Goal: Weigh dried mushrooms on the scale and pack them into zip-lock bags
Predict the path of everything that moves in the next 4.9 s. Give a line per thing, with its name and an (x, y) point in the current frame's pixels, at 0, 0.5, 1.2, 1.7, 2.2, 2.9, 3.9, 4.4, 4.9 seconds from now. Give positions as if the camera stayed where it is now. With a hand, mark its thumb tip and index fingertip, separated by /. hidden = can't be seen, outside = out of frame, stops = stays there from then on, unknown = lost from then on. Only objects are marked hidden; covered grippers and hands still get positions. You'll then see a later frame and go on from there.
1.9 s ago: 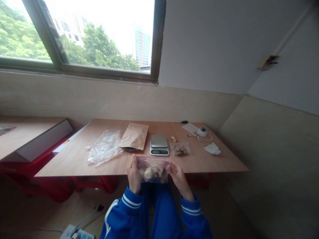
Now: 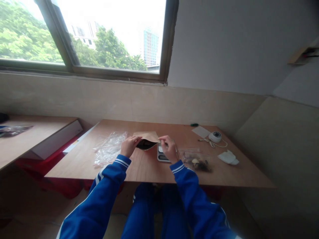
brown kraft paper pouch: (146, 139) (148, 145) stops
left hand: (141, 140)/(142, 138) (146, 145)/(146, 143) (146, 148)/(146, 146) (147, 148)/(147, 145) (147, 148)/(147, 146) (142, 143)/(141, 141) (138, 145)/(138, 143) (141, 148)/(141, 145) (140, 151)/(141, 148)
right hand: (162, 142)/(157, 139) (144, 148)/(141, 147) (150, 155)/(146, 152) (151, 155)/(148, 150) unknown

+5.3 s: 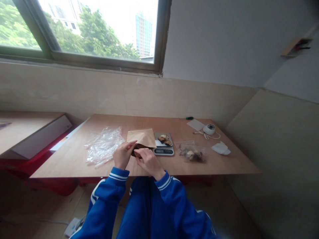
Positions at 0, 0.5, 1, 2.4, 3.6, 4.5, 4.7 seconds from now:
clear zip-lock bag with red seal: hidden hidden hidden hidden (104, 148) (105, 143) (124, 142)
left hand: (135, 145)/(135, 141) (129, 143)/(130, 140) (130, 143)/(131, 140) (131, 144)/(132, 140) (135, 152)/(136, 149) (109, 147)/(106, 148) (130, 149)/(129, 150)
right hand: (138, 157)/(134, 152) (158, 146)/(157, 142) (156, 151)/(152, 148) (139, 160)/(140, 155) (173, 138)/(170, 139) (171, 164)/(167, 166) (157, 162)/(154, 159)

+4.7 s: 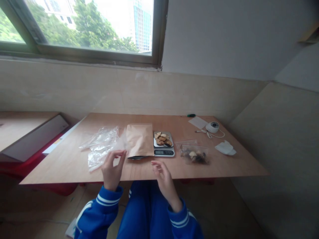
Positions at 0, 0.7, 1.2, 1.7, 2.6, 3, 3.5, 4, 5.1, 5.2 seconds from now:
clear zip-lock bag with red seal: (118, 146) (155, 167) (150, 172) (147, 163) (146, 164) (145, 160) (143, 159) (143, 158) (144, 166) (144, 165)
dried mushroom slices: (162, 139) (162, 139) (162, 139) (162, 139) (162, 139) (161, 138) (163, 139) (165, 136) (146, 158) (146, 159)
left hand: (125, 154)/(124, 154) (141, 163)/(144, 154) (146, 173)/(150, 174) (147, 171)/(151, 167) (145, 165)/(148, 164) (145, 165)/(145, 164) (141, 162)/(142, 162) (143, 162)/(144, 161) (143, 163)/(141, 160) (141, 163)/(140, 161)
right hand: (156, 167)/(152, 163) (163, 156)/(161, 155) (166, 147)/(163, 147) (171, 143)/(170, 143) (156, 158)/(149, 158) (159, 143)/(161, 134) (161, 144)/(162, 140) (166, 139)/(168, 138) (147, 169)/(143, 166) (147, 166)/(141, 161)

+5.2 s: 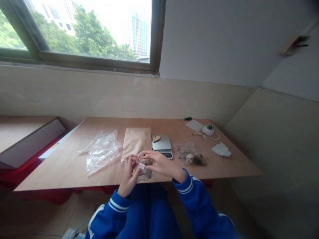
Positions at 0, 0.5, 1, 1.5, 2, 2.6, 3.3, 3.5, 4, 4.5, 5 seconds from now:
clear zip-lock bag with red seal: (144, 167) (142, 165) (140, 161) (140, 163) (149, 161) (154, 177) (157, 182) (158, 183) (159, 181) (158, 182) (154, 183)
dried mushroom slices: (146, 161) (142, 162) (143, 159) (143, 161) (154, 165) (156, 182) (159, 186) (161, 186) (162, 184) (162, 186) (155, 188)
left hand: (141, 165)/(140, 163) (132, 166)/(132, 163) (132, 162)/(131, 159) (126, 164)/(130, 160) (131, 162)/(137, 159) (134, 165)/(138, 165) (134, 169)/(134, 167) (136, 170)/(134, 170) (136, 172)/(136, 169) (138, 173)/(138, 168) (134, 173)/(136, 172)
right hand: (146, 167)/(141, 162) (158, 141)/(154, 139) (156, 137)/(153, 134) (155, 153)/(150, 149) (165, 153)/(163, 153) (175, 166)/(171, 164) (182, 170)/(177, 164) (184, 170)/(179, 166) (186, 171)/(183, 169) (186, 170)/(181, 167) (176, 172)/(173, 168)

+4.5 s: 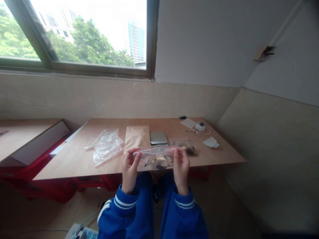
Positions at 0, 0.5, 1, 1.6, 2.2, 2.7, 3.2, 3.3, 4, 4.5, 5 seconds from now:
clear zip-lock bag with red seal: (155, 159) (151, 161) (151, 161) (148, 163) (148, 164) (150, 165) (149, 166) stops
dried mushroom slices: (158, 162) (153, 164) (152, 163) (150, 165) (149, 166) (151, 168) stops
left hand: (140, 153)/(139, 151) (137, 153)/(138, 154) (136, 153)/(137, 154) (134, 156)/(133, 156) (132, 155)/(132, 157) (139, 158)/(139, 155) (138, 157)/(139, 160) (138, 157)/(140, 160) (142, 158)/(141, 156) (143, 158)/(142, 158) (143, 160)/(142, 160)
right hand: (175, 150)/(173, 150) (168, 152)/(166, 151) (167, 153)/(167, 153) (164, 154)/(163, 152) (162, 155)/(161, 153) (164, 153)/(162, 153) (161, 155)/(159, 156) (161, 156)/(160, 157) (161, 156)/(158, 154) (158, 158)/(156, 158) (158, 158)/(158, 159)

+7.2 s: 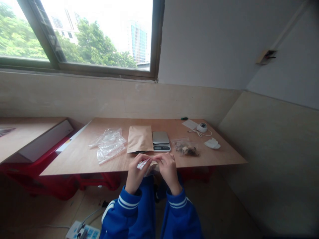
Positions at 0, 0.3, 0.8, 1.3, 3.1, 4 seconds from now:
clear zip-lock bag with red seal: (151, 167) (152, 168) (154, 169) (188, 152) (180, 139) (180, 139)
dried mushroom slices: (152, 170) (153, 170) (155, 173) (190, 154) (182, 140) (182, 140)
left hand: (151, 161)/(151, 161) (150, 160)/(151, 162) (143, 153)/(150, 160) (143, 159)/(147, 163) (140, 148)/(141, 146) (139, 144)/(140, 143)
right hand: (155, 158)/(154, 161) (158, 158)/(156, 162) (164, 160)/(163, 164) (194, 146)/(193, 144) unknown

